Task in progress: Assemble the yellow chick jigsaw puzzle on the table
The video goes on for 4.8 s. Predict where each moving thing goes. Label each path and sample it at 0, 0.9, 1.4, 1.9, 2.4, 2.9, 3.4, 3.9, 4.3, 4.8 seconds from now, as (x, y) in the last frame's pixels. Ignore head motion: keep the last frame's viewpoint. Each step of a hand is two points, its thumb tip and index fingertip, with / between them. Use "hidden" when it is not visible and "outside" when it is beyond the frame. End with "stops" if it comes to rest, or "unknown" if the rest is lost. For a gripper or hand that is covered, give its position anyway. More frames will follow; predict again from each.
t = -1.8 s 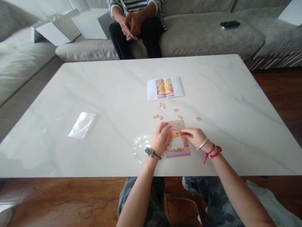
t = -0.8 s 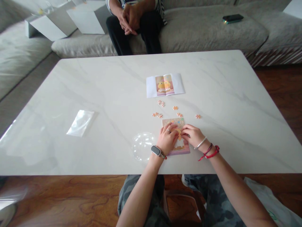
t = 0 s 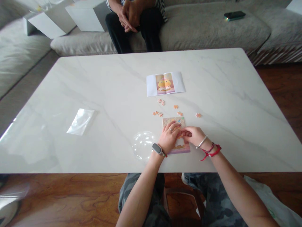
yellow-orange jigsaw piece: (181, 132) (180, 132) (181, 133) (181, 134) (179, 134) (177, 135) (177, 134) (175, 134) (175, 134) hidden
left hand: (180, 135)/(182, 133) (178, 137)/(180, 133) (179, 135)/(180, 133) (180, 135)/(181, 134) (180, 134)/(180, 134) (166, 130)/(167, 128) (168, 134)/(171, 131) (169, 137)/(174, 135) (170, 141)/(176, 137) (170, 142)/(175, 138)
right hand: (184, 136)/(179, 132) (182, 135)/(180, 134) (180, 136)/(179, 135) (184, 135)/(181, 137) (180, 137)/(181, 136) (179, 135)/(179, 133) (178, 135)/(178, 134) (177, 137)/(177, 137) (178, 136)/(179, 138) (179, 137)/(178, 141)

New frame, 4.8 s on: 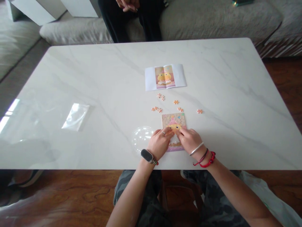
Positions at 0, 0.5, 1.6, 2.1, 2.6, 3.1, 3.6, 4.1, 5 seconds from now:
orange and pink jigsaw piece: (155, 108) (155, 108) (155, 108) (155, 108) (155, 108) (155, 109) (176, 118) (177, 125) (176, 126)
left hand: (169, 139)/(175, 135) (170, 139)/(175, 136) (144, 110)/(148, 107) (145, 112)/(150, 109) (147, 113)/(148, 109) (152, 112)/(153, 111) (177, 121)/(174, 122) (175, 126)/(176, 125) (172, 129)/(173, 128)
right hand: (179, 134)/(178, 137) (181, 136)/(176, 136) (186, 110)/(185, 108) (183, 109)/(181, 109) (199, 113)/(198, 111) (201, 113)/(199, 112) (180, 121)/(178, 118) (182, 131)/(178, 126) (182, 129)/(177, 130)

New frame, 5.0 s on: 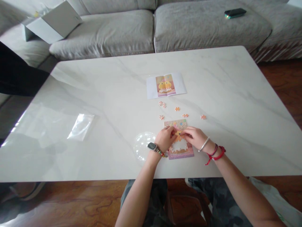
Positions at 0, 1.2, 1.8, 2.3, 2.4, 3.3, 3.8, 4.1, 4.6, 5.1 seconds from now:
orange and pink jigsaw piece: (179, 133) (184, 133) (183, 136) (183, 136) (183, 136) (179, 139) (179, 139) (182, 138) (182, 140) (194, 127)
left hand: (175, 136)/(176, 135) (174, 136)/(177, 134) (174, 135)/(177, 134) (174, 135)/(176, 134) (174, 135)/(176, 134) (173, 133)/(174, 133) (165, 127)/(166, 127) (164, 125)/(165, 124) (164, 130)/(166, 129) (156, 126)/(156, 122)
right hand: (185, 136)/(180, 136) (188, 135)/(183, 135) (184, 138)/(185, 137) (183, 137)/(184, 139) (183, 137)/(184, 139) (181, 141)/(178, 140) (181, 141)/(178, 136) (184, 139)/(184, 137) (185, 141)/(184, 142) (198, 124)/(197, 124)

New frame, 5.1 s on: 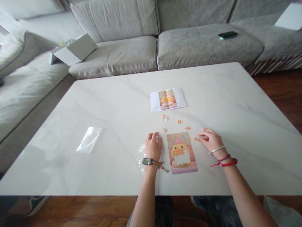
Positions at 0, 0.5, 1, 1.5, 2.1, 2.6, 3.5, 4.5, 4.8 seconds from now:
orange and cream jigsaw piece: (188, 128) (188, 128) (188, 128) (188, 128) (192, 134) (186, 154) (176, 158) stops
left hand: (160, 138)/(160, 134) (164, 133)/(164, 130) (163, 133)/(163, 132) (163, 134)/(164, 131) (165, 136)/(165, 132) (171, 150)/(174, 143) (173, 157)/(172, 145) stops
right hand: (200, 137)/(199, 136) (205, 129)/(203, 127) (204, 132)/(202, 129) (192, 131)/(188, 127) (192, 137)/(191, 137) (189, 156)/(186, 156) (177, 162)/(176, 162) (179, 162)/(178, 163) (179, 162)/(179, 163)

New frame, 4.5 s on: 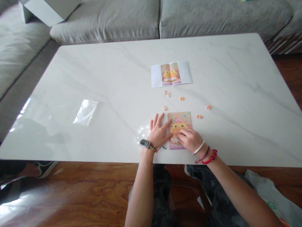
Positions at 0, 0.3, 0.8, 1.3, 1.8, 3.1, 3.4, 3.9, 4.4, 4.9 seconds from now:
orange and pink jigsaw piece: (200, 117) (200, 117) (200, 117) (200, 117) (200, 117) (190, 129) (189, 130) (204, 117) stops
pink and orange patterned jigsaw piece: (209, 107) (209, 107) (209, 107) (209, 107) (209, 107) (209, 107) (209, 107) (209, 107) (200, 112) (183, 134)
left hand: (172, 134)/(172, 121) (171, 133)/(172, 121) (171, 134)/(172, 121) (171, 134)/(173, 122) (176, 136)/(178, 121) (171, 129)/(172, 119) (171, 128)/(172, 119) (163, 120)/(162, 113) (163, 118)/(164, 111) (169, 124)/(170, 117)
right hand: (178, 137)/(176, 138) (178, 136)/(178, 138) (178, 136)/(177, 137) (180, 140)/(177, 138) (211, 114)/(207, 108) (192, 129)/(191, 130) (190, 131)/(190, 132) (213, 111)/(213, 108) (200, 116)/(198, 112) (183, 136)/(182, 134)

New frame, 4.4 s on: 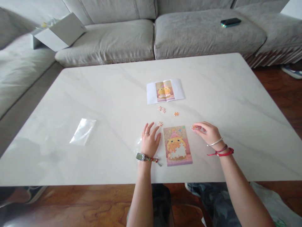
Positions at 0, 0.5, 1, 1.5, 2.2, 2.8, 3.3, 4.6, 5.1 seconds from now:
pink and orange patterned jigsaw piece: (193, 128) (179, 150) (178, 150) (178, 150) hidden hidden hidden hidden hidden
left hand: (159, 135)/(160, 128) (165, 141)/(165, 134) (172, 149)/(173, 137) (175, 151)/(177, 138) (172, 147)/(170, 130) (160, 127)/(159, 124) stops
right hand: (194, 131)/(192, 128) (180, 152)/(178, 150) (178, 152)/(177, 152) (178, 152)/(178, 154) (186, 141)/(180, 140) (198, 123)/(192, 121) (199, 124)/(193, 123) (168, 117)/(164, 118) (194, 130)/(193, 130)

